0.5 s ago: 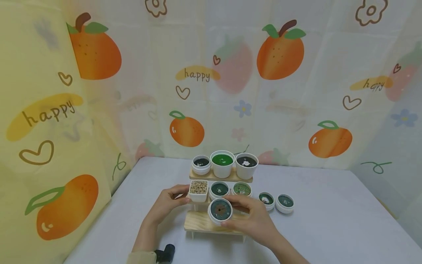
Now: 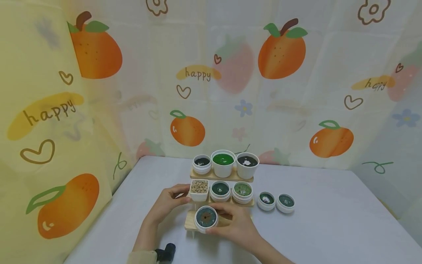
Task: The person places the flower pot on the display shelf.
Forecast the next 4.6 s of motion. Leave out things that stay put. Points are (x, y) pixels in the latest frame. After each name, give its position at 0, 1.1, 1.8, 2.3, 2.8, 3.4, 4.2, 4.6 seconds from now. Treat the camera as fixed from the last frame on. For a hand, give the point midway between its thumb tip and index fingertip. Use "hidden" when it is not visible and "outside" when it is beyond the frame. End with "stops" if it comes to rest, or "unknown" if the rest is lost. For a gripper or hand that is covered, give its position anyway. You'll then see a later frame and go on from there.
right hand: (202, 217) (197, 216) (197, 216) (200, 215) (209, 212) (240, 194) (276, 176) (282, 178)

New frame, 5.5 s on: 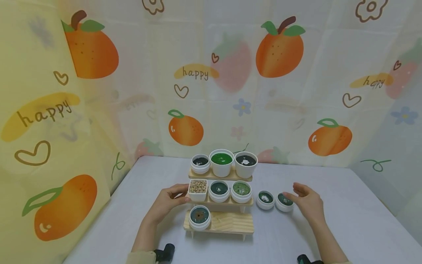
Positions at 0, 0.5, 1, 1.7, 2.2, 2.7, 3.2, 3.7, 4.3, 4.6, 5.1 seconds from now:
round white pot with speckled teal filling: (285, 202) (285, 202) (284, 202) (285, 201) (285, 199) (286, 193) (282, 188) (277, 184) (259, 189) (248, 199) (235, 213)
right hand: (284, 187) (283, 192) (281, 196) (279, 199) (280, 196) (281, 191) (276, 185) (272, 182) (254, 188) (244, 196) (231, 210)

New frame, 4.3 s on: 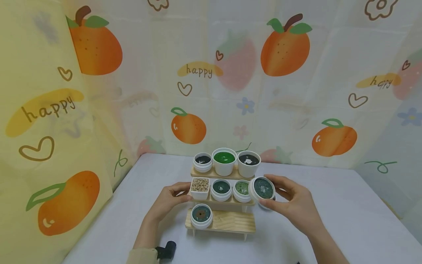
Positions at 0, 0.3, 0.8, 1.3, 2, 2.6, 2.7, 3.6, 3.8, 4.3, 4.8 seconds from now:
round white pot with speckled teal filling: (262, 189) (251, 199) (238, 213) (232, 217) (225, 218) stops
right hand: (257, 188) (246, 196) (233, 210) (226, 215) (219, 218) (220, 216) (220, 216) (224, 216) (230, 216) (241, 214) (254, 205)

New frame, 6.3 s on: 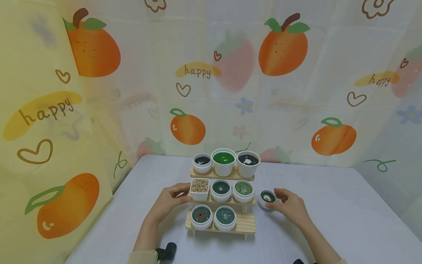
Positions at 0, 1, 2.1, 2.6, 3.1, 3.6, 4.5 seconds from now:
round white pot with dark green filling and white patch: (267, 199) (267, 199) (268, 202) (265, 211) (257, 218) (251, 219) (249, 219)
right hand: (265, 196) (264, 198) (264, 200) (261, 210) (254, 217) (248, 218) (246, 217)

